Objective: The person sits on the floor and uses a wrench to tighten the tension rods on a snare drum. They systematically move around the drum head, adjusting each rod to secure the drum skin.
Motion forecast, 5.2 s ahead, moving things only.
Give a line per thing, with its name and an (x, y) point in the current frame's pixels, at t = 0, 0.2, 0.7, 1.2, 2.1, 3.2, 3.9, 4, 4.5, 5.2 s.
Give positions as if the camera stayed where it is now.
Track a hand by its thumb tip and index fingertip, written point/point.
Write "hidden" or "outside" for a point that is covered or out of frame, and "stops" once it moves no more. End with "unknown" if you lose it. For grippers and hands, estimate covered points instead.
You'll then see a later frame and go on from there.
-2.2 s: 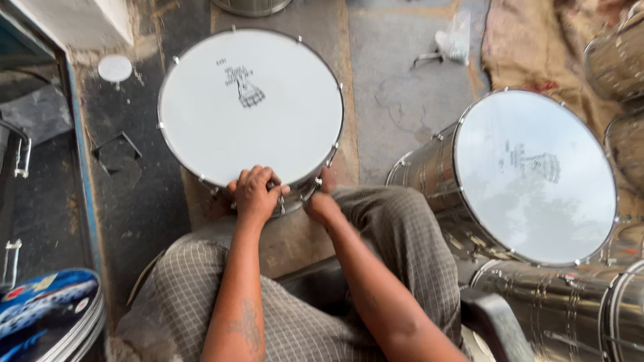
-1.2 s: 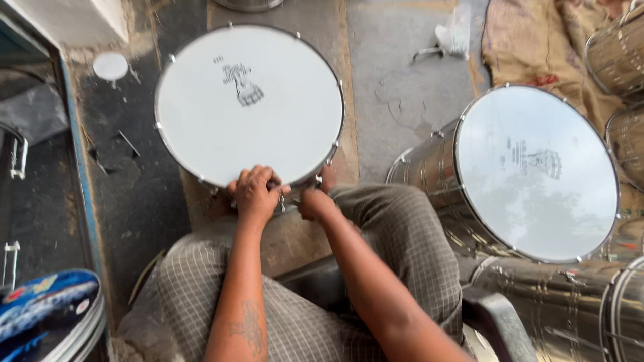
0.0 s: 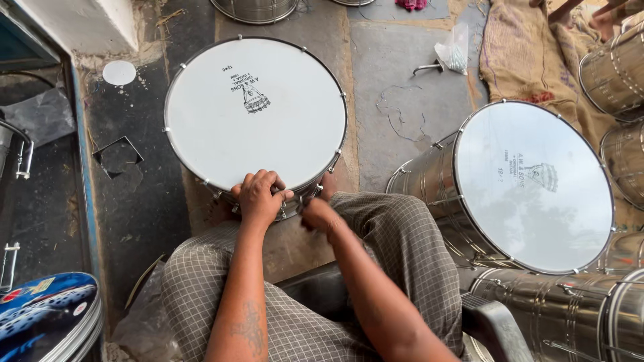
small metal wrench: (301, 206) (281, 227) (280, 211) (286, 214) (276, 219) (282, 224) (298, 214) (294, 223) (279, 223) (280, 224)
left hand: (293, 194)/(279, 190) (291, 193)/(279, 189) (291, 192)/(278, 189) (279, 197)/(268, 193) (291, 194)/(279, 190) stops
right hand: (296, 214)/(296, 216) (279, 233)/(278, 229) (262, 217)/(261, 216) (287, 215)/(290, 225) (265, 229)/(263, 224) (276, 233)/(275, 230) (298, 222)/(304, 228) (299, 230)/(303, 237) (273, 229)/(273, 226) (258, 211)/(259, 205)

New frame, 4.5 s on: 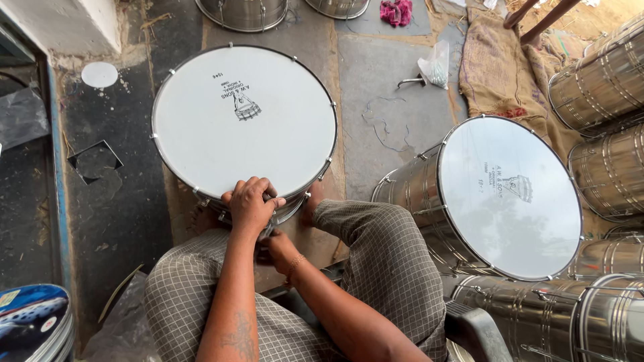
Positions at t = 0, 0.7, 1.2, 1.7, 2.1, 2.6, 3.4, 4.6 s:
small metal wrench: (267, 231) (267, 232) (268, 233) (276, 225) (291, 229) (267, 231) (286, 214) (271, 226)
right hand: (260, 237)/(260, 235) (246, 219)/(247, 213) (257, 237)/(255, 234) (270, 217)/(269, 221) (288, 236)/(290, 239) (257, 238)/(255, 236) (286, 227)/(286, 232) (267, 225)/(261, 225)

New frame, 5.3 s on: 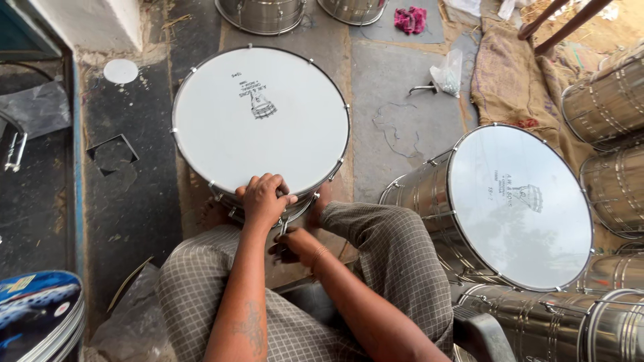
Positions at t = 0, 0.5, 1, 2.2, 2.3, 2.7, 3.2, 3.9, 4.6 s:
small metal wrench: (283, 230) (279, 224) hidden (276, 228) (280, 226) (291, 218) (303, 210) (276, 230) (284, 221)
right hand: (278, 238)/(275, 240) (261, 225)/(259, 223) (264, 212)/(258, 211) (265, 236)/(269, 231) (260, 225)/(263, 218) (271, 210)/(260, 208) (299, 220)/(300, 217) (267, 239)/(270, 235) (279, 222)/(278, 225)

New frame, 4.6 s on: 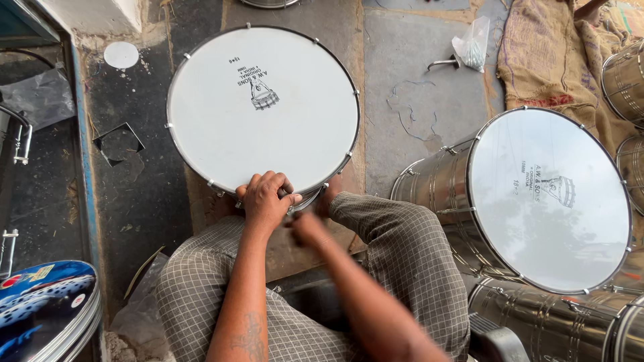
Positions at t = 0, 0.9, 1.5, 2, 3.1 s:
small metal wrench: (291, 218) hidden hidden (307, 210) hidden
right hand: (286, 220)/(285, 223) (262, 221)/(266, 213) (260, 209)/(260, 204) (309, 216)/(313, 220) (266, 214)/(264, 209)

